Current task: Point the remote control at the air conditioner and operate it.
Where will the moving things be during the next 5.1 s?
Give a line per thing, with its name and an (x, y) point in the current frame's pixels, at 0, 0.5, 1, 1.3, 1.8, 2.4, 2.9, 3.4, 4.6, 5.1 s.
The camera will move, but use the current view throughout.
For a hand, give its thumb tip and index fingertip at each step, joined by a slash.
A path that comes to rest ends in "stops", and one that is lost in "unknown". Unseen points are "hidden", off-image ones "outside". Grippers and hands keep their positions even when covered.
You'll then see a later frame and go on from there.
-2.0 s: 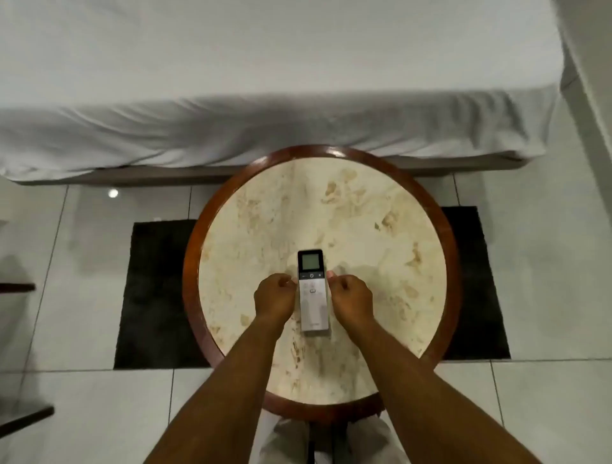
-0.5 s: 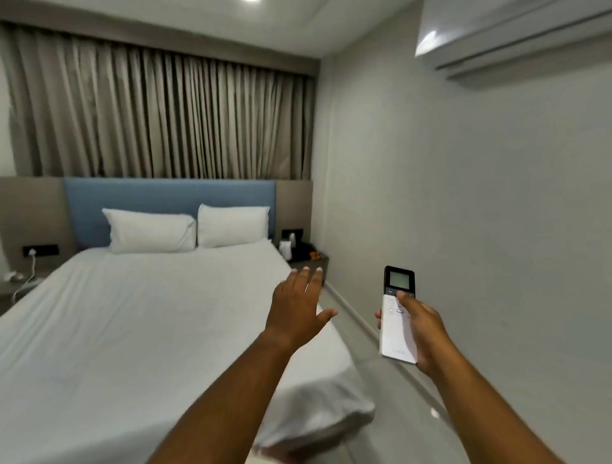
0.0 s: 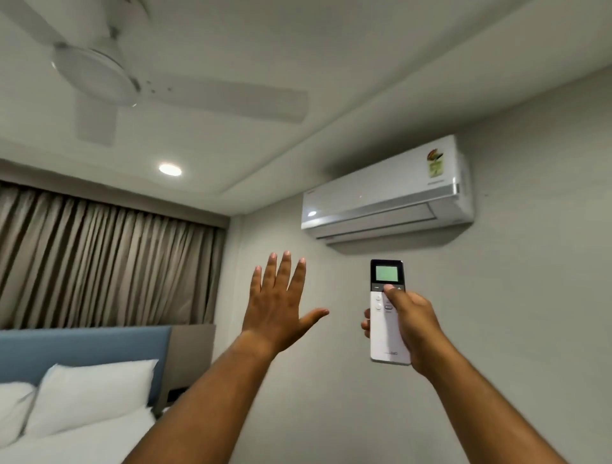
white and black remote control: (388, 312) (418, 276) (422, 277) (420, 280) (408, 284) (403, 293) (399, 290) (397, 293) (391, 291) (390, 292)
left hand: (324, 308)/(297, 257) (363, 263)/(333, 212) (366, 264)/(331, 216) (363, 266)/(326, 219) (352, 268)/(316, 223) (348, 271)/(312, 228) (344, 272)/(309, 227) (342, 273)/(307, 228) (339, 272)/(303, 227) (337, 273)/(303, 227)
right hand: (385, 290)/(378, 302) (416, 252)/(409, 267) (419, 251)/(412, 266) (417, 257)/(410, 270) (408, 270)/(401, 277) (400, 274)/(392, 282) (397, 276)/(390, 280) (396, 282)/(389, 284) (391, 280)/(382, 282) (391, 279)/(383, 282)

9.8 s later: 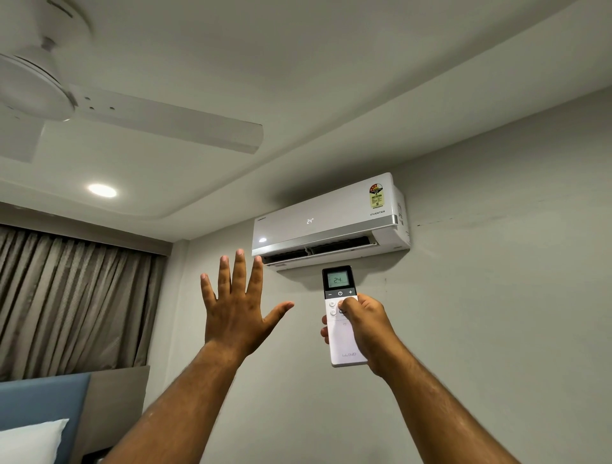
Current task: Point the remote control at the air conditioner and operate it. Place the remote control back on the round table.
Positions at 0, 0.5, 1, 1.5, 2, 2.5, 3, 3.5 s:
white and black remote control: (343, 316) (342, 317) (334, 320) (260, 366) outside hidden hidden hidden
left hand: (288, 302)/(254, 255) (288, 304)/(254, 257) (284, 306)/(250, 266) (236, 349)/(245, 360) outside unknown
right hand: (343, 304)/(336, 307) (342, 307)/(334, 309) (344, 302)/(329, 311) (270, 353)/(255, 361) outside outside unknown

